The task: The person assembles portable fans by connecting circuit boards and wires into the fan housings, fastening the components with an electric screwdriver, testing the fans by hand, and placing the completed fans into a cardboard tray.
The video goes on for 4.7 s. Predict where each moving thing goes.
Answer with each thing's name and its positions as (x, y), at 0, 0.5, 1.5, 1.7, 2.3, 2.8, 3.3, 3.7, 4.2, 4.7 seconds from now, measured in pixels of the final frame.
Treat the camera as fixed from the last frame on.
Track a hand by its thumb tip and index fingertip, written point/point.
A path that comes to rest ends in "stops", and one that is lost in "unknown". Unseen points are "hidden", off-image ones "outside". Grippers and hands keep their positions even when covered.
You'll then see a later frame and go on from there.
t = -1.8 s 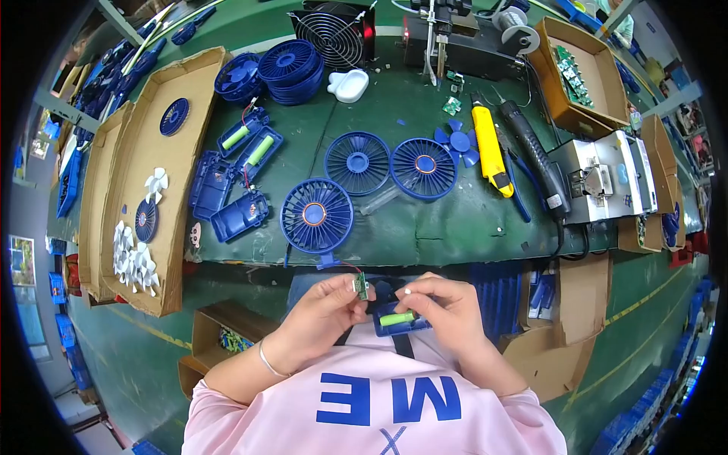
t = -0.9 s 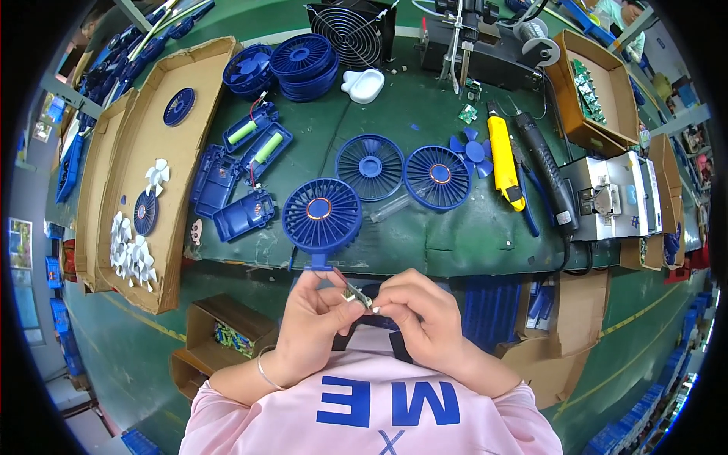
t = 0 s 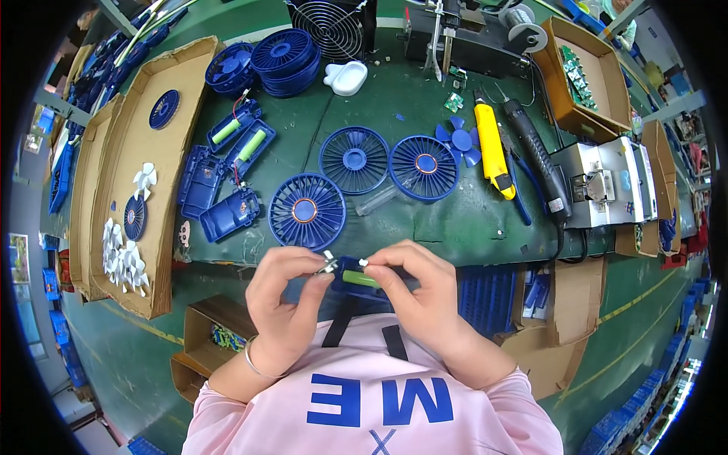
blue fan head with copper ring and neck: (306, 212) (306, 212) (306, 212) (306, 212) (306, 212) (306, 212) (330, 244) (329, 266) (325, 273) (336, 275)
small green circuit board: (328, 266) (351, 276) (357, 289) (358, 295) (359, 288) (372, 288) (400, 297) (412, 301) (409, 305) (413, 301)
blue handle shell with green battery: (364, 281) (362, 293) (367, 302) (368, 304) (369, 302) (386, 303) (416, 284) (426, 287) stops
left hand: (323, 272)/(317, 265) (345, 282)/(346, 270) (348, 294)/(350, 285) (350, 298)/(355, 289) (355, 296)/(356, 282) (365, 298)/(365, 283) (352, 282)/(302, 211) (362, 306)/(286, 237) (358, 307)/(266, 247) (365, 307)/(285, 251)
right hand: (374, 269)/(377, 264) (364, 277)/(369, 272) (362, 292)/(373, 285) (359, 302)/(371, 291) (355, 297)/(372, 287) (362, 313)/(378, 283) (396, 313)/(408, 300) (406, 313)/(419, 290) (400, 317)/(418, 299) (401, 316)/(418, 292)

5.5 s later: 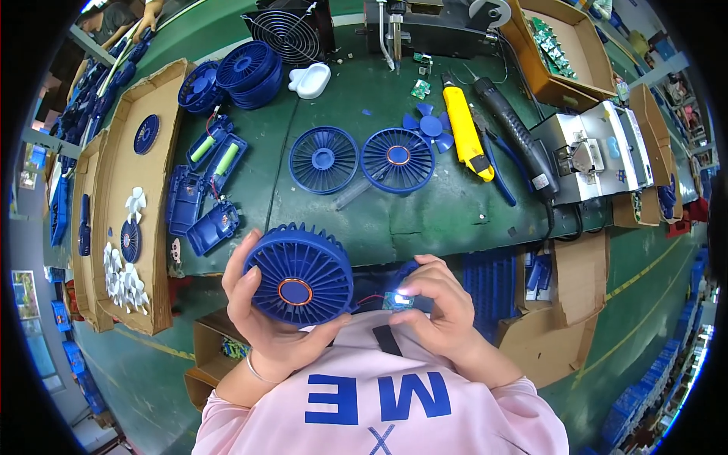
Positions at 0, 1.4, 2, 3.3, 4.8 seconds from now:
blue fan head with copper ring and neck: (299, 279) (459, 238) (393, 237) (314, 215) (312, 218)
small green circuit board: (398, 301) hidden (414, 303) (359, 280) (347, 302)
blue handle shell with green battery: (417, 295) (392, 302) (365, 314) (347, 315) (346, 317)
left hand: (348, 314)/(250, 268) (374, 319)/(392, 257) (373, 298)/(391, 269) (325, 266)/(360, 255) (327, 274)/(358, 253)
right hand: (387, 320)/(404, 291) (427, 296)/(419, 250) (407, 259)/(397, 248) (376, 278)/(364, 263) (365, 293)/(347, 290)

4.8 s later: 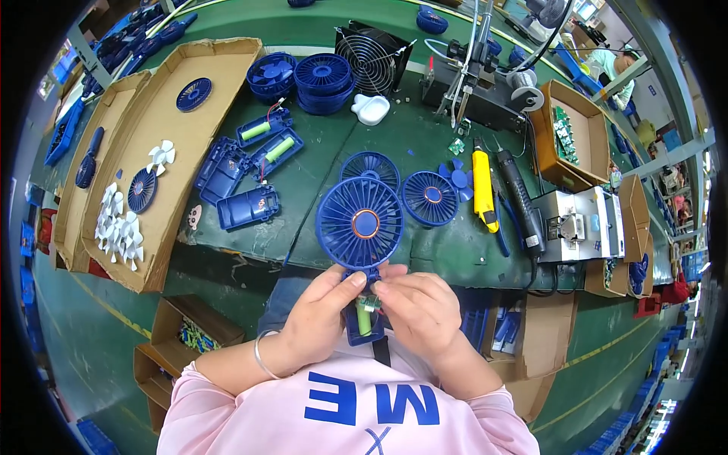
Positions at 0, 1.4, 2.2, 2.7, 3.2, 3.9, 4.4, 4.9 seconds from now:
blue fan head with copper ring and neck: (361, 223) (358, 231) (305, 216) (211, 195) (185, 201) (282, 165) (317, 184) (334, 189)
small green circuit board: (371, 301) hidden (347, 264) (259, 240) (236, 248) (318, 222) hidden hidden
blue handle shell with green battery: (364, 316) (368, 322) (354, 286) (273, 264) (250, 275) (327, 250) (365, 267) (362, 273)
blue handle cover: (248, 207) (248, 207) (248, 207) (254, 196) (261, 185) (402, 269) (363, 258) (362, 267)
left hand: (360, 274)/(385, 263) (347, 270)/(381, 273) (330, 259)/(352, 227) (252, 236)/(264, 211) (225, 242)/(240, 216) (305, 213)/(323, 196) (361, 241)/(354, 205) (366, 245)/(368, 222)
right hand: (384, 299)/(380, 289) (377, 307)/(370, 282) (359, 276)/(360, 267) (299, 237)/(308, 224) (279, 209)/(280, 164) (403, 283)/(413, 251) (358, 274)/(374, 240) (358, 290)/(372, 252)

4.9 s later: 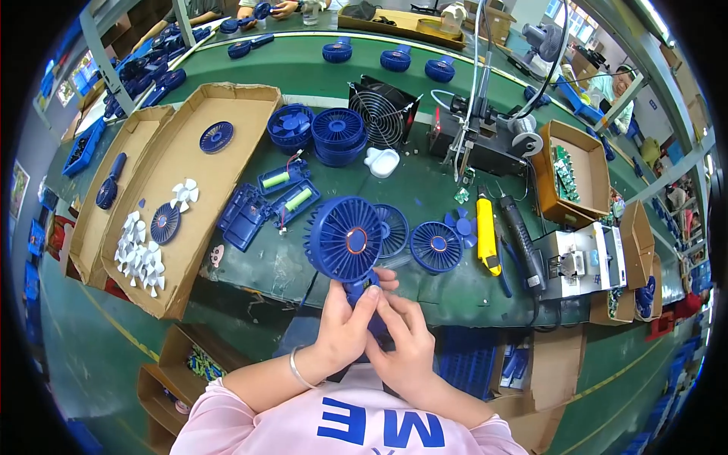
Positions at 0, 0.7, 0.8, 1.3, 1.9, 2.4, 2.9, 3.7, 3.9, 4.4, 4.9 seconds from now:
blue fan head with copper ring and neck: (346, 239) (344, 236) (368, 240) (377, 269) (384, 246) (382, 251) (382, 250) (389, 254) (387, 257) (369, 265) (387, 271)
blue handle shell with green battery: (371, 315) (376, 311) (388, 317) (371, 346) (393, 322) (389, 324) (393, 322) (397, 325) (397, 324) (385, 318) (398, 338)
blue handle cover: (371, 309) (378, 305) (391, 312) (378, 353) (398, 328) (395, 329) (400, 326) (401, 333) (401, 334) (404, 339) (406, 345)
black electric screwdriver: (521, 241) (521, 241) (521, 241) (532, 247) (540, 298) (605, 260) (607, 253) (516, 325) (507, 334) (472, 377) (620, 283)
left hand: (375, 290)/(377, 270) (379, 298)/(384, 264) (384, 302)/(391, 270) (381, 329)/(395, 313) (413, 304)/(416, 290) (412, 306)/(413, 295) (413, 303)/(413, 294) (419, 309)/(421, 300) (418, 313)/(420, 304) (408, 316)/(412, 303) (413, 320)/(412, 312)
right hand: (367, 330)/(380, 296) (529, 291)/(501, 282) (547, 298)/(524, 283) (565, 293)/(556, 272) (610, 313)/(549, 232) (649, 283)/(606, 231) (652, 270)/(610, 232) (489, 327)/(525, 317) (492, 359)/(500, 336) (434, 407)/(447, 398) (643, 326)/(617, 253)

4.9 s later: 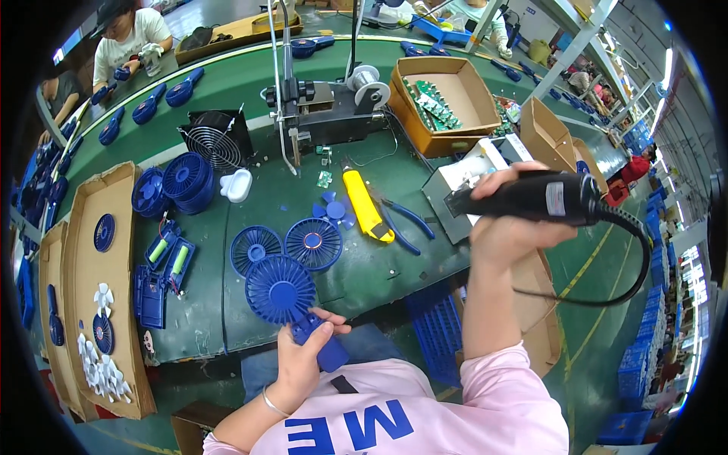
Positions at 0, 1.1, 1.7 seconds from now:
blue fan head with copper ring and neck: (280, 289) (295, 277) (299, 277)
black electric screwdriver: (527, 199) (393, 357) (386, 349)
left hand: (327, 324)/(325, 315) (333, 313)/(332, 302) (334, 313)/(334, 304)
right hand: (584, 231)/(513, 164) (371, 377)/(396, 334) (414, 361)/(382, 335)

